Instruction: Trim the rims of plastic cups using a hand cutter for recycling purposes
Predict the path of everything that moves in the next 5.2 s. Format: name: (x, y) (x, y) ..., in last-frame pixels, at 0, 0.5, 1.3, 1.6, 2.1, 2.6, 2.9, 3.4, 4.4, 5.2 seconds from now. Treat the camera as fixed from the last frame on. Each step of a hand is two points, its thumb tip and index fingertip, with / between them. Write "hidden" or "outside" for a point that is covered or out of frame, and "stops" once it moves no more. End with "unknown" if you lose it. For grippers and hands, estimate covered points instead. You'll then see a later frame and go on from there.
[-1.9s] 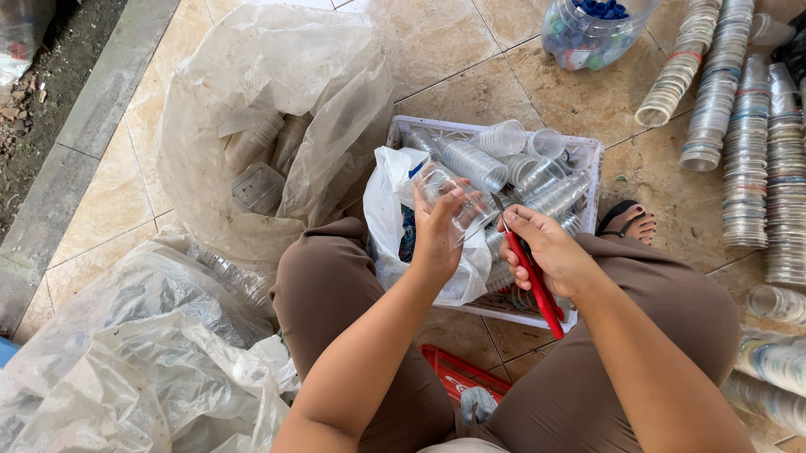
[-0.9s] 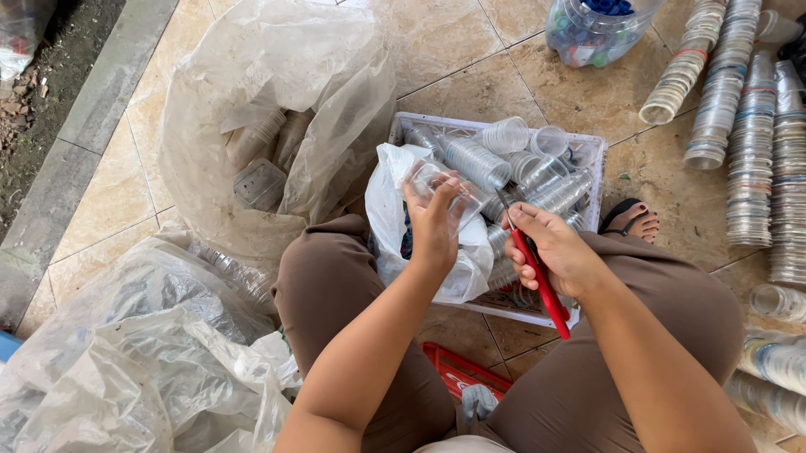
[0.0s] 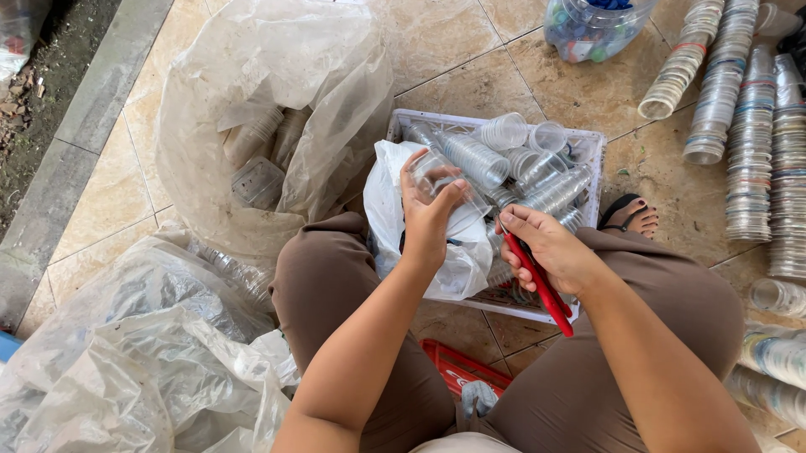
left hand: (463, 180)/(424, 150) (465, 178)/(426, 156) (463, 176)/(419, 158) (467, 181)/(422, 163) (460, 175)/(413, 163) (455, 174)/(408, 170) (434, 171)/(406, 168) (457, 169)/(426, 166) (446, 173)/(433, 179) (451, 174)/(429, 179)

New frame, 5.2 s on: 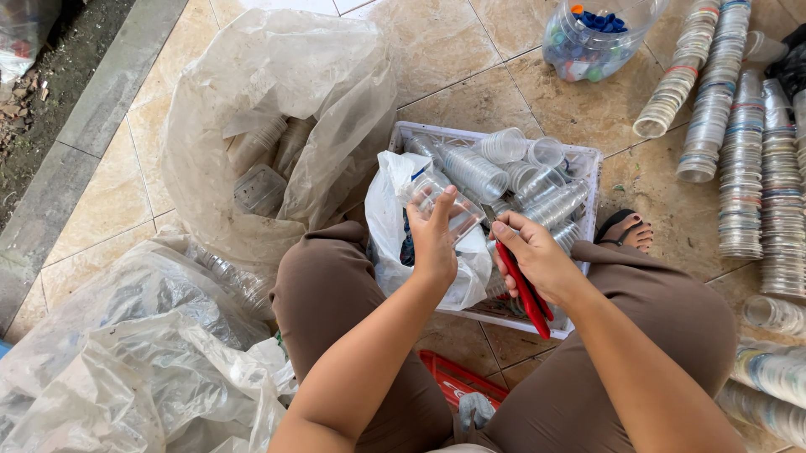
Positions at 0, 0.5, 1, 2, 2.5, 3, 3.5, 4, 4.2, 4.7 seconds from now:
red-handled cutter: (518, 274) (520, 274) (518, 278) (517, 273) (516, 272) (513, 272) (516, 264) (519, 241) stops
clear plastic cup: (445, 205) (446, 203) (442, 198) (440, 200) (443, 202) (435, 201) (434, 197) (457, 223) (438, 211) (424, 199)
left hand: (452, 184)/(430, 189) (461, 184)/(432, 180) (462, 178)/(431, 176) (448, 178)/(423, 177) (460, 182)/(430, 182) (450, 177)/(419, 180) (432, 171)/(416, 180) (453, 182)/(455, 195) (414, 175)/(425, 189) (400, 162)/(416, 169)
right hand: (499, 223)/(492, 235) (499, 223)/(494, 234) (496, 228)/(489, 238) (497, 222)/(491, 233) (497, 222)/(490, 234) (493, 225)/(485, 236) (504, 208)/(497, 218) (490, 222)/(495, 220) (485, 229)/(492, 226) (487, 213)/(497, 221)

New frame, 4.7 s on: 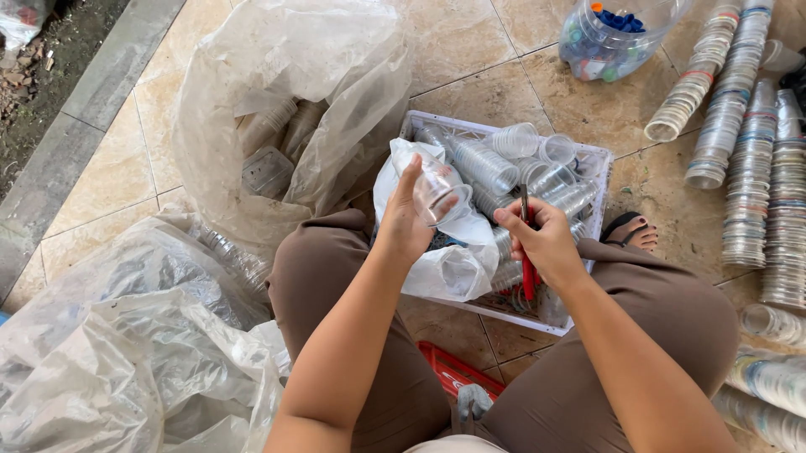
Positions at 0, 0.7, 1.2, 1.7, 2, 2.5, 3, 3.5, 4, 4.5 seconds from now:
red-handled cutter: (526, 244) (530, 243) (526, 242) (527, 239) (544, 220) (537, 236) (517, 258) stops
clear plastic cup: (435, 193) (478, 206) (474, 203) (471, 206) (479, 204) (482, 207) (457, 198) (456, 192) (452, 188) (448, 191)
left hand: (414, 154)/(428, 162) (447, 175)/(462, 187) (445, 173)/(456, 171) (451, 167)/(459, 163) (453, 167)/(472, 171) (451, 165)/(481, 174) (438, 179)/(426, 169) (443, 169)/(431, 157) (458, 173)/(434, 155) (447, 171)/(430, 163)
right hand: (498, 211)/(507, 219) (504, 211)/(512, 209) (504, 215)/(509, 217) (506, 217)/(511, 215) (517, 208)/(523, 213) (521, 208)/(521, 208) (506, 217)/(495, 213) (499, 221)/(490, 220) (503, 220)/(495, 215) (498, 225)/(490, 222)

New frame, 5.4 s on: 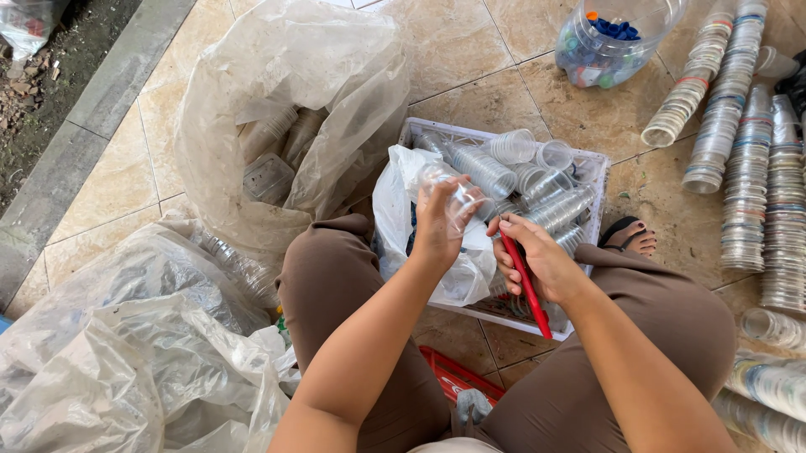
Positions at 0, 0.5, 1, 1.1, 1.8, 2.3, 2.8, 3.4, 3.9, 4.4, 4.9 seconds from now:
red-handled cutter: (519, 269) (523, 268) (539, 257) (542, 243) (516, 234) (526, 246) (543, 238) (530, 228) (513, 241) (531, 239) (525, 244)
clear plastic cup: (453, 199) (453, 192) (470, 214) (474, 214) (459, 196) (467, 193) (430, 170) (471, 208) (476, 216) (459, 207) (466, 211)
left hand: (455, 178)/(442, 173) (466, 175)/(436, 168) (462, 178)/(481, 185) (466, 175)/(483, 181) (472, 193)/(451, 165) (482, 209)/(443, 157) (446, 165)/(398, 144) (456, 169)/(476, 183) (449, 194)/(464, 209) (422, 182)/(443, 195) (438, 185)/(454, 190)
right hand: (504, 221)/(491, 226) (506, 219)/(495, 226) (520, 207)/(516, 202) (513, 214)/(516, 197) (486, 238)/(495, 235) (495, 245)/(498, 241) (507, 211)/(516, 214) (504, 205)/(508, 202) (515, 190)/(513, 194) (513, 197)/(515, 185) (501, 218)/(502, 212)

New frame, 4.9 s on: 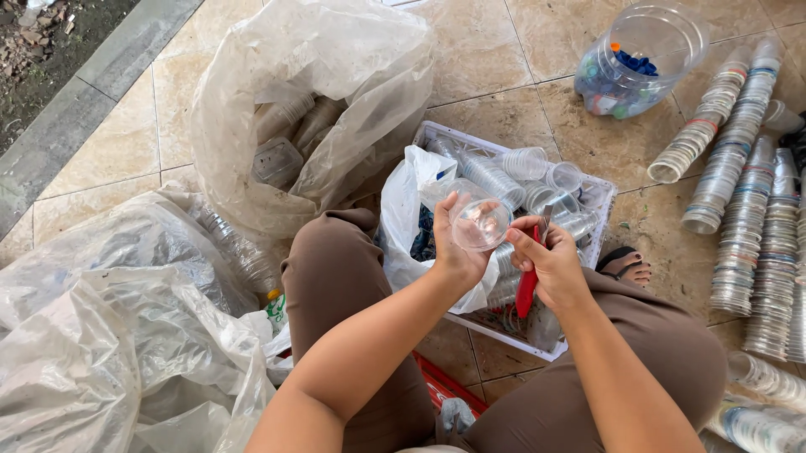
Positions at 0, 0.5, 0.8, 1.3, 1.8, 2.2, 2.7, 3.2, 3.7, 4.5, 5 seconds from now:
red-handled cutter: (533, 262) (565, 272) (625, 317) outside outside (803, 384) outside outside (751, 351) (606, 279) (614, 281)
clear plastic cup: (479, 221) (505, 241) (566, 274) (782, 423) (727, 405) hidden hidden hidden hidden hidden hidden
clear plastic cup: hidden hidden hidden (591, 223) (591, 223) (591, 223) (591, 223) (551, 224) (628, 260) (588, 277) (564, 233)
left hand: (454, 191)/(469, 199) (503, 204)/(468, 212) (569, 307)/(553, 237) (532, 290)/(546, 218) (518, 270)/(524, 215) (495, 261)/(524, 216) (538, 269)/(538, 248) (543, 244)/(519, 227) (574, 293)/(587, 241) (560, 295)/(545, 215) (525, 213)/(512, 198)
right hand: (513, 233)/(514, 227) (532, 249)/(537, 239) (593, 281)/(595, 246) outside (734, 393)/(752, 400) outside (798, 354)/outside (796, 364)/(791, 369) (723, 337)/(724, 323) (588, 263)/(587, 261) (606, 253)/(598, 244)

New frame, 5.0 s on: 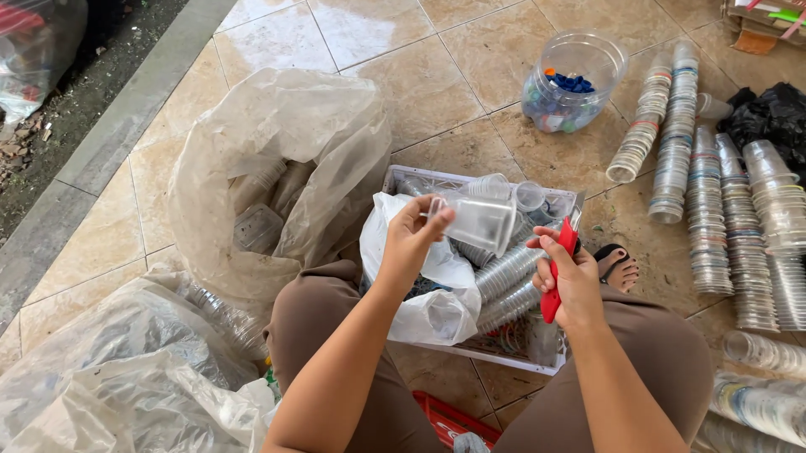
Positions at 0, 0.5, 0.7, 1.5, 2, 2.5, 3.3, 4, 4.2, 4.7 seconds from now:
red-handled cutter: (559, 262) (548, 271) (552, 268) (550, 267) (543, 268) (521, 281) (516, 295) stops
clear plastic cup: (474, 220) (489, 247) (500, 244) (464, 217) (454, 219) (452, 215) (449, 219) (446, 215) (442, 215) (452, 228)
left hand: (452, 212)/(446, 202) (460, 218)/(463, 209) (471, 221)/(472, 218) (485, 248)/(470, 188) (423, 196)/(470, 203) (434, 199)/(472, 201) (440, 197)/(449, 199) (445, 202)/(440, 198) (447, 203)/(439, 189) (452, 212)/(446, 212)
right hand: (546, 237)/(539, 230) (517, 263)/(523, 247) (519, 258)/(533, 248) (523, 253)/(532, 252) (529, 256)/(524, 250) (517, 270)/(519, 248) (515, 265)/(490, 254) stops

